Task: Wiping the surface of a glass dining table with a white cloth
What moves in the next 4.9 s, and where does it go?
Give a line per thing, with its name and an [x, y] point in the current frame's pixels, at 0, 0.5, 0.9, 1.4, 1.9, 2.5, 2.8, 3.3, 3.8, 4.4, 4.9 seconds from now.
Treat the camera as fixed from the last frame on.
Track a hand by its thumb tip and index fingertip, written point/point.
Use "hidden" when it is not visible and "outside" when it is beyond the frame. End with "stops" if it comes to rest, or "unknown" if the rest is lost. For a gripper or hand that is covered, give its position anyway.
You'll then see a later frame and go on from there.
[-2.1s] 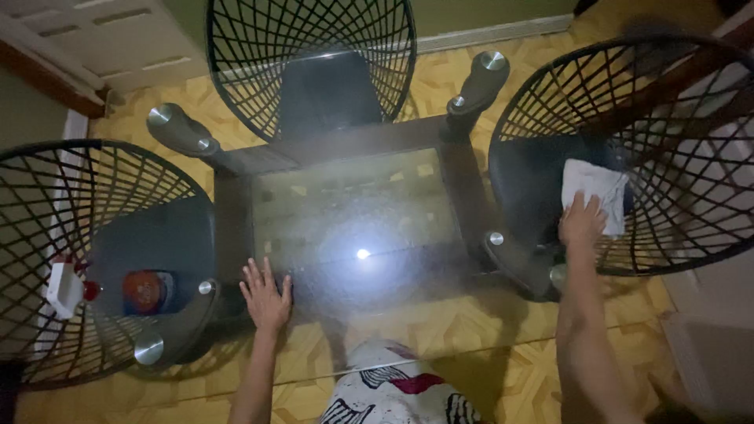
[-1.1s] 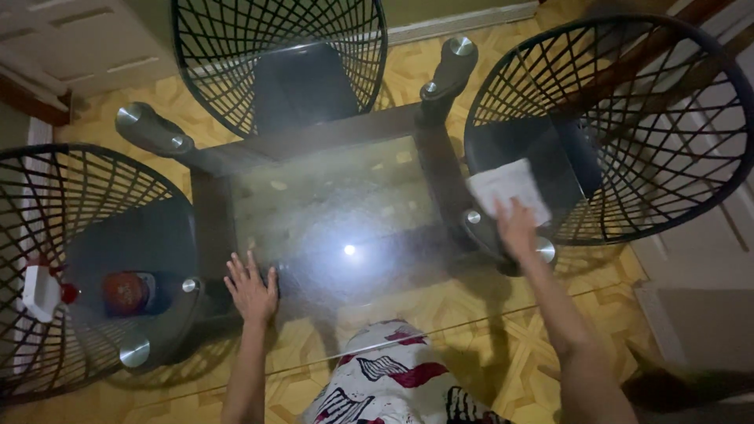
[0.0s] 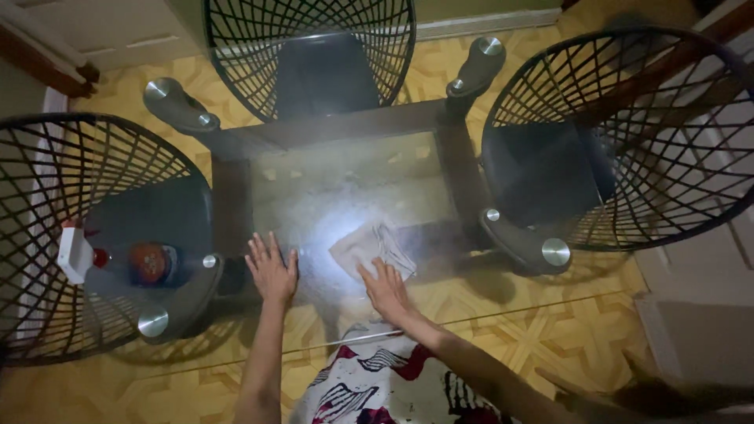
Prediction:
white cloth: [372, 252] [531, 215] [414, 200] [441, 235] [393, 211] [518, 196] [428, 169] [441, 122] [404, 113] [401, 199] [490, 195]
left hand: [295, 251]/[272, 235] [295, 251]/[271, 234] [296, 252]/[272, 235] [293, 252]/[270, 236] [284, 263]/[264, 246] stops
right hand: [367, 287]/[358, 267] [510, 229]/[513, 213] [400, 216]/[399, 199] [438, 259]/[435, 244] [376, 217]/[387, 217] [496, 211]/[502, 196] [408, 188]/[412, 175] [437, 146]/[433, 133] [393, 134]/[395, 120] [402, 230]/[391, 217] [466, 216]/[472, 197]

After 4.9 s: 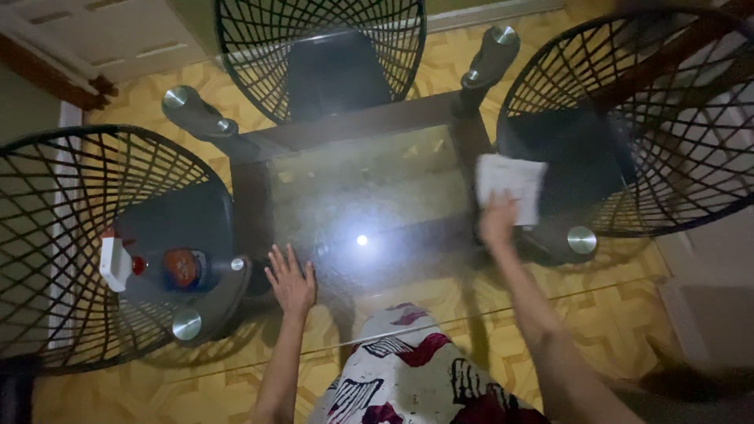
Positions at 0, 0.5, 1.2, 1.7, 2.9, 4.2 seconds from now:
white cloth: [510, 186] [424, 234] [414, 198] [492, 233] [527, 189] [359, 223]
right hand: [486, 209]/[492, 190] [422, 262]/[416, 249] [398, 220]/[397, 205] [479, 250]/[484, 243] [495, 197]/[505, 186] [354, 256]/[345, 237]

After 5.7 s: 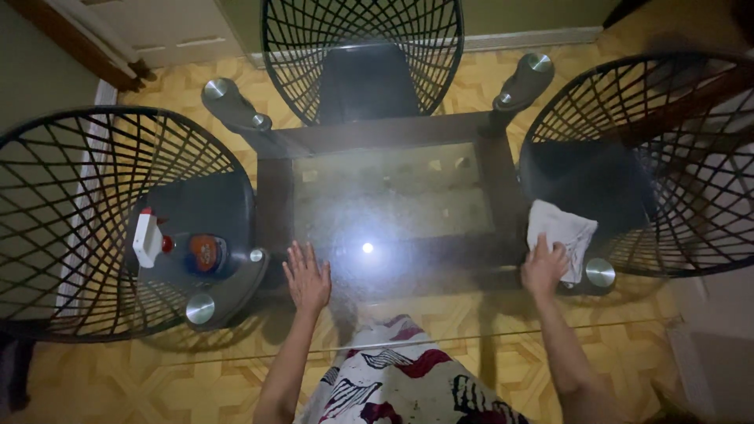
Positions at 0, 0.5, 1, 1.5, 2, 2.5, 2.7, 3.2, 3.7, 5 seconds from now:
white cloth: [560, 237] [382, 227] [564, 237] [403, 196] [572, 196] [417, 179] [397, 211] [542, 200] [414, 242] [479, 251]
left hand: [327, 262]/[309, 244] [325, 262]/[306, 244] [325, 263]/[306, 245] [324, 262]/[306, 244] [326, 260]/[306, 241] [324, 259]/[306, 242] [323, 258]/[305, 241] [325, 259]/[305, 241] [323, 260]/[305, 242] [303, 272]/[290, 250]
right hand: [533, 250]/[541, 234] [376, 257]/[376, 239] [539, 257]/[543, 240] [400, 224]/[393, 209] [551, 210]/[555, 197] [415, 204]/[414, 190] [403, 243]/[394, 227] [513, 212]/[517, 202] [394, 265]/[398, 247] [466, 268]/[474, 247]

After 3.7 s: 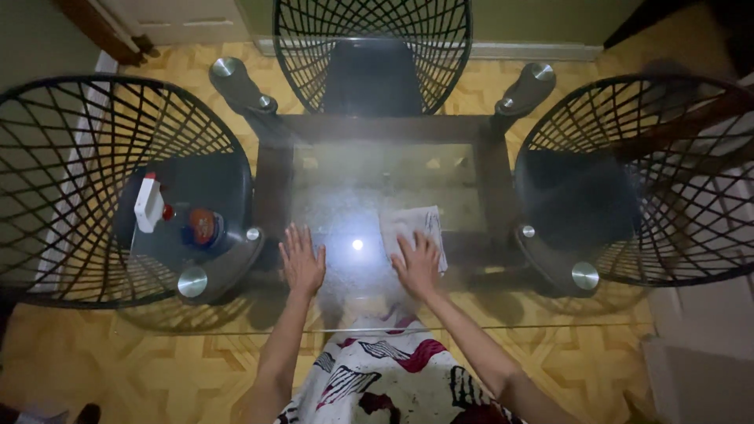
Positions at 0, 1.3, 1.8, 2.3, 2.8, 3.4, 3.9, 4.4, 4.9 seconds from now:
white cloth: [412, 237] [473, 251] [419, 209] [479, 254] [437, 210] [550, 250] [377, 205] [543, 214] [390, 184]
left hand: [323, 248]/[306, 229] [302, 257]/[290, 235] [301, 258]/[290, 237] [298, 258]/[289, 237] stops
right hand: [392, 258]/[397, 241] [460, 267]/[469, 247] [396, 214]/[408, 201] [463, 266]/[472, 250] [412, 218]/[420, 202] [513, 251]/[522, 240] [370, 226]/[366, 211] [516, 227]/[523, 212] [379, 204]/[377, 190]

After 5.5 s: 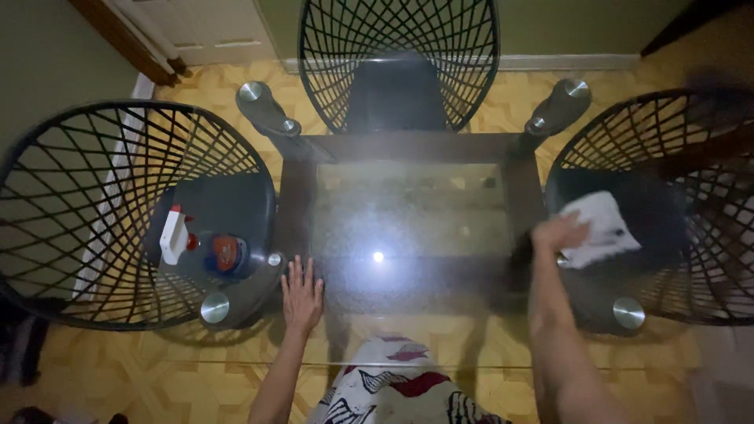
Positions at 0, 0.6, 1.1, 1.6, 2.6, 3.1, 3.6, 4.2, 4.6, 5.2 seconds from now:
white cloth: [597, 228] [432, 183] [633, 257] [409, 259] [464, 264] [640, 294] [462, 253] [637, 267] [452, 257] [594, 242]
left hand: [321, 281]/[312, 259] [319, 281]/[311, 258] [318, 284]/[309, 262] [321, 283]/[310, 261] [348, 276]/[337, 254] stops
right hand: [572, 212]/[584, 212] [429, 207]/[422, 189] [594, 255]/[602, 243] [388, 274]/[396, 263] [447, 290]/[447, 267] [600, 295]/[611, 277] [449, 280]/[446, 256] [583, 264]/[604, 248] [442, 294]/[433, 271] [547, 242]/[569, 226]

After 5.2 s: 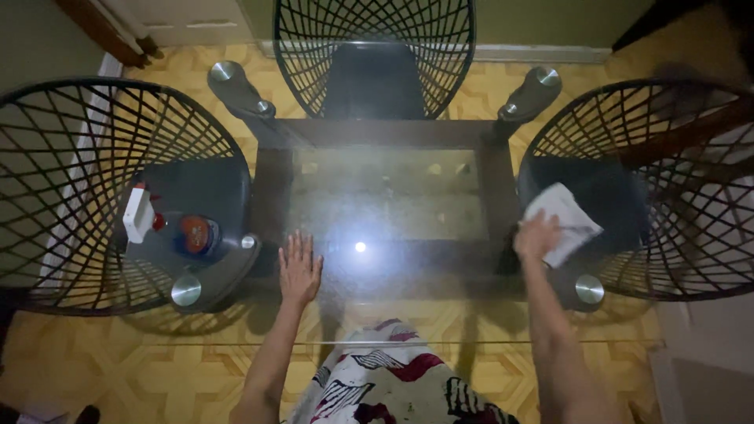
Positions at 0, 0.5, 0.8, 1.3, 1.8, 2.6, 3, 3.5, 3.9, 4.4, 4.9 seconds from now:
white cloth: [561, 223] [390, 207] [540, 231] [467, 174] [446, 172] [370, 197] [566, 226] [378, 248] [547, 242] [415, 195] [471, 243]
right hand: [518, 224]/[539, 208] [383, 235]/[376, 215] [516, 249]/[519, 231] [441, 182]/[445, 167] [453, 193]/[445, 184] [371, 227]/[361, 213] [532, 238]/[539, 220] [366, 273]/[363, 253] [523, 262]/[526, 244] [397, 213]/[401, 202] [459, 266]/[454, 250]

